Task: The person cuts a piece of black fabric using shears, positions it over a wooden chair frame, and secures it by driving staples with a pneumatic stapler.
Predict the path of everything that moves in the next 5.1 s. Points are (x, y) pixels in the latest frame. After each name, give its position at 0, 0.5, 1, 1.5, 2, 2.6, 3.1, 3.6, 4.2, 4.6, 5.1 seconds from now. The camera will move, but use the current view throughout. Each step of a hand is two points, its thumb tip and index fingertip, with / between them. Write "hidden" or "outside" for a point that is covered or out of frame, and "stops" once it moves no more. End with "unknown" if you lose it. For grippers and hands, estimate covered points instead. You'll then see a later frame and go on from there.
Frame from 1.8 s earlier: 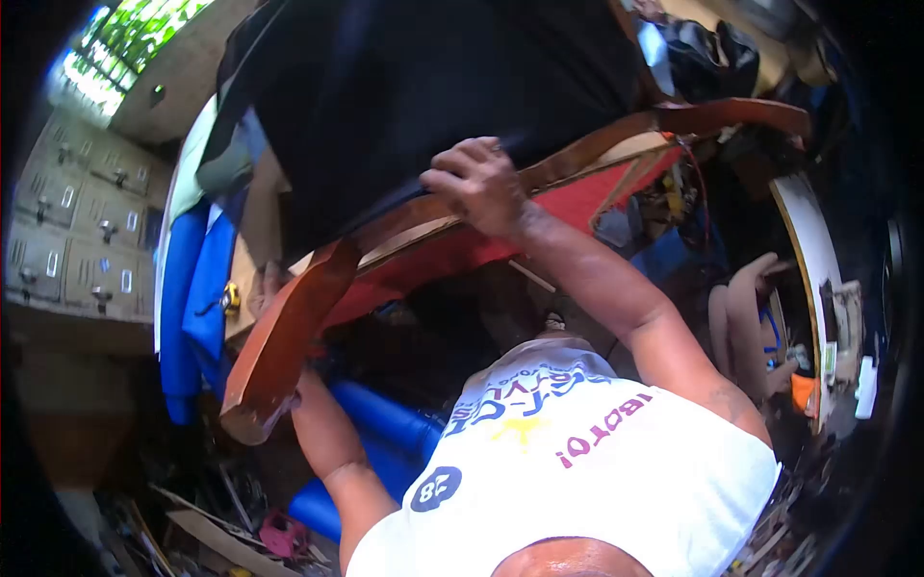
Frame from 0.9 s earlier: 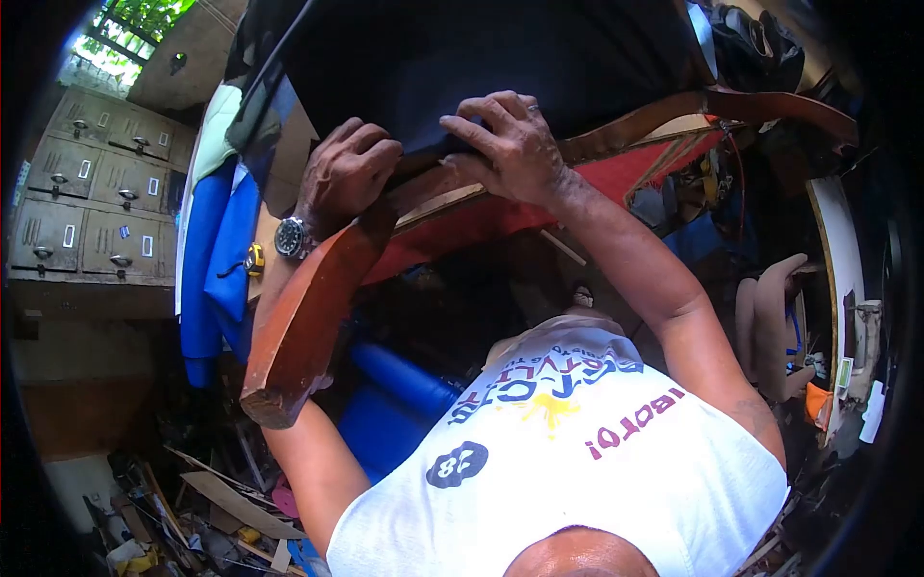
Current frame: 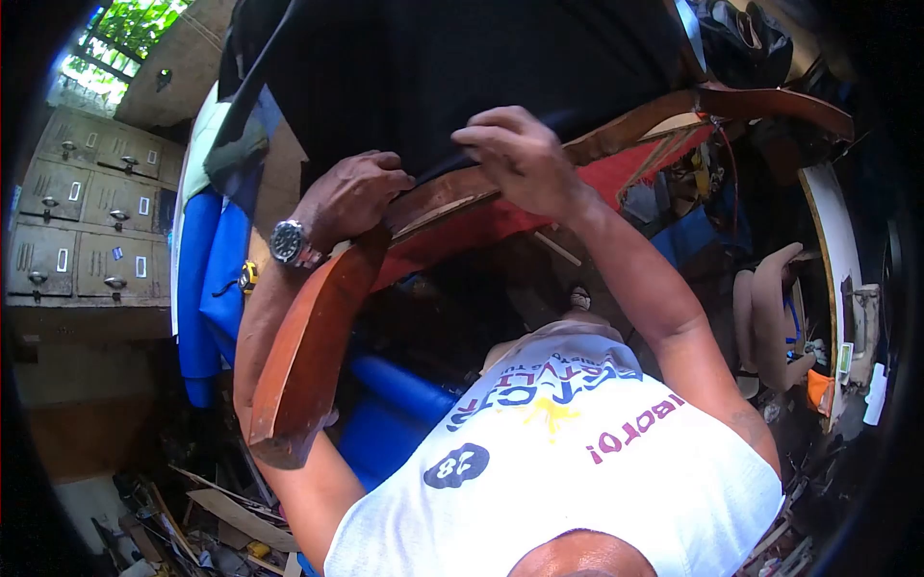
black fabric sheet: (462, 65) (489, 35) (488, 47) (468, 57) (457, 67) (464, 68) (415, 52) (405, 53) (470, 61) (470, 61) (511, 39)
orange pneumatic stapler: hidden (695, 72) (697, 135) (688, 217) (664, 308) (598, 214) (424, 170) (414, 166) (540, 178) (647, 250) (699, 267)
left hand: (389, 198)/(403, 188) (391, 190)/(411, 184) (388, 188)/(408, 176) (394, 180)/(401, 169) (380, 161)/(382, 151) (380, 198)/(401, 188) (374, 208)/(394, 193) (369, 201)/(378, 192) (338, 268)/(330, 260) (552, 216)/(559, 204) (574, 106)/(577, 93)
right hand: (483, 154)/(468, 141) (702, 184)/(707, 177) (684, 99)/(695, 102) (709, 127)/(715, 134) (659, 326)/(660, 328) (663, 248)/(646, 231) (452, 137)/(471, 173) (431, 137)/(465, 178) (559, 280)/(547, 237) (641, 281)/(641, 268) (681, 286)/(681, 284)

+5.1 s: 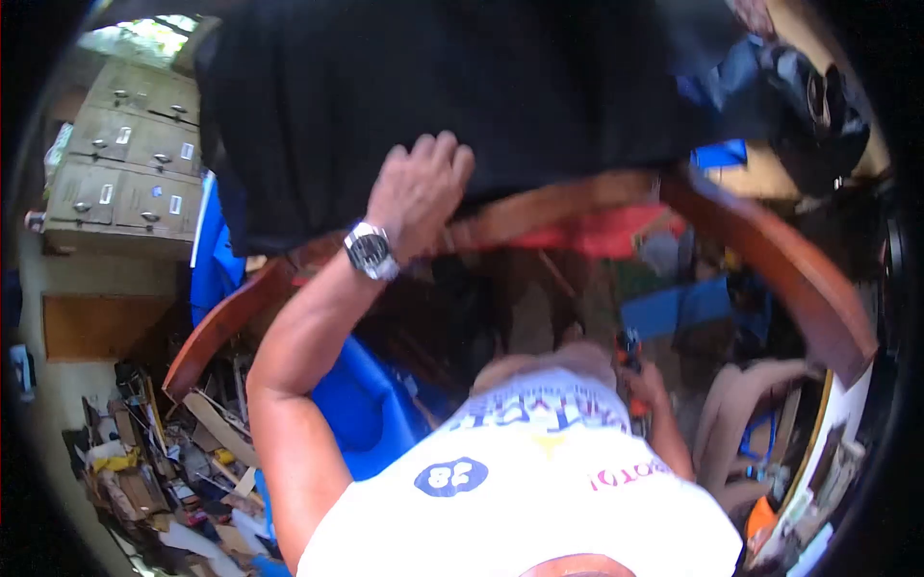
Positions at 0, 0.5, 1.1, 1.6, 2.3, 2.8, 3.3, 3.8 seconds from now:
black fabric sheet: (455, 79) (458, 94) (449, 91) (432, 85) (423, 99) (387, 97) (380, 109) (374, 109)
orange pneumatic stapler: (631, 366) (641, 341) (644, 347) (670, 323) (634, 307) (561, 118) (550, 118) (518, 133)
left hand: (449, 185)/(455, 171) (451, 208)/(463, 182) (468, 208)/(484, 180) (469, 188)/(464, 176) (457, 211)/(466, 197) (476, 223)/(487, 210) (476, 224)/(487, 203) (478, 221)/(490, 200)
right hand: (618, 372)/(626, 368) (633, 347)/(642, 342) (625, 376)/(649, 344) (651, 371)/(686, 327) (636, 358)/(687, 304) (560, 139)/(612, 73) (566, 135)/(583, 100) (531, 151)/(556, 113)

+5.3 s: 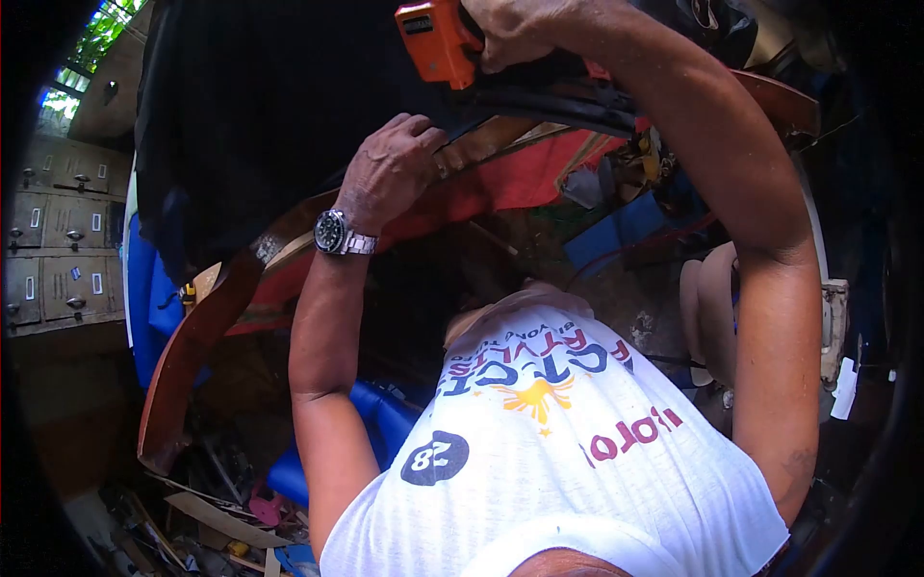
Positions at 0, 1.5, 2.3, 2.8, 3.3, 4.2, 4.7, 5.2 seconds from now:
black fabric sheet: (296, 79) (272, 100) (274, 92) (276, 97) (287, 109) (281, 111) (381, 48) (381, 48)
orange pneumatic stapler: (484, 55) hidden hidden (431, 86) (404, 83) (379, 102) (353, 108) (613, 256)
left hand: (415, 163)/(440, 138) (384, 158)/(392, 142) (391, 178)/(403, 159) (377, 166)/(392, 147) (382, 197)/(363, 168) (329, 203)/(311, 173) (252, 260)/(255, 222) (351, 175)/(344, 173)

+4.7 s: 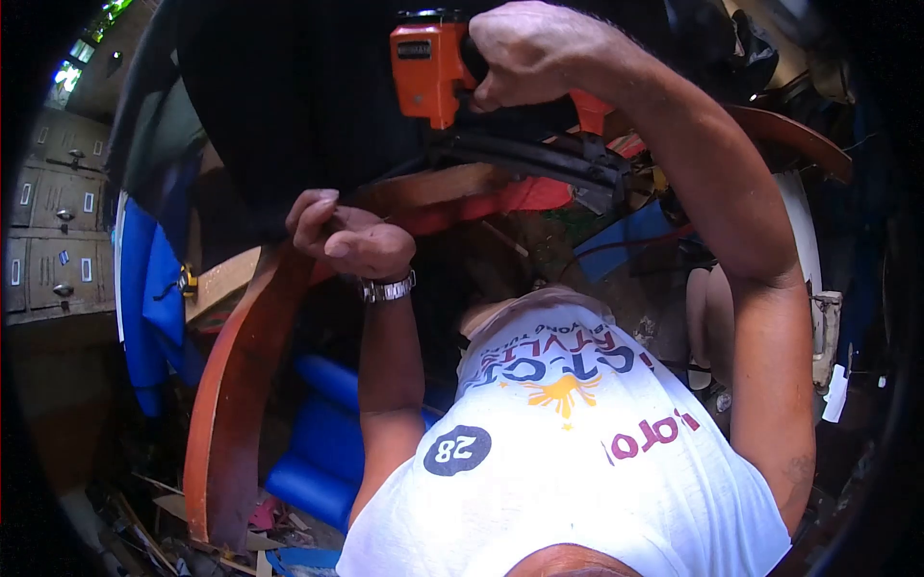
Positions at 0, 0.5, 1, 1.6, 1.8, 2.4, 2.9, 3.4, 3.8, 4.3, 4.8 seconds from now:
black fabric sheet: (310, 87) (310, 87) (310, 87) (310, 87) (310, 87) (422, 26) outside (352, 19) (393, 14) (412, 21) (401, 19)
orange pneumatic stapler: (474, 84) (680, 265) (684, 222) hidden hidden hidden hidden hidden hidden hidden hidden
left hand: (328, 246)/(327, 199) (447, 158)/(435, 155) (427, 129)/(420, 133) (448, 117)/(425, 102) (449, 114)/(406, 88) (151, 80)/(108, 121) (144, 94)/(141, 103) (305, 201)/(290, 220) (285, 204)/(267, 217) (333, 197)/(291, 200) (326, 187)/(307, 182)
right hand: (495, 93)/(501, 65) (687, 301)/(681, 270) (689, 218)/(686, 214) (627, 98)/(630, 99) (617, 99)/(621, 96) (639, 225)/(643, 217) outside outside outside outside outside/(197, 2)

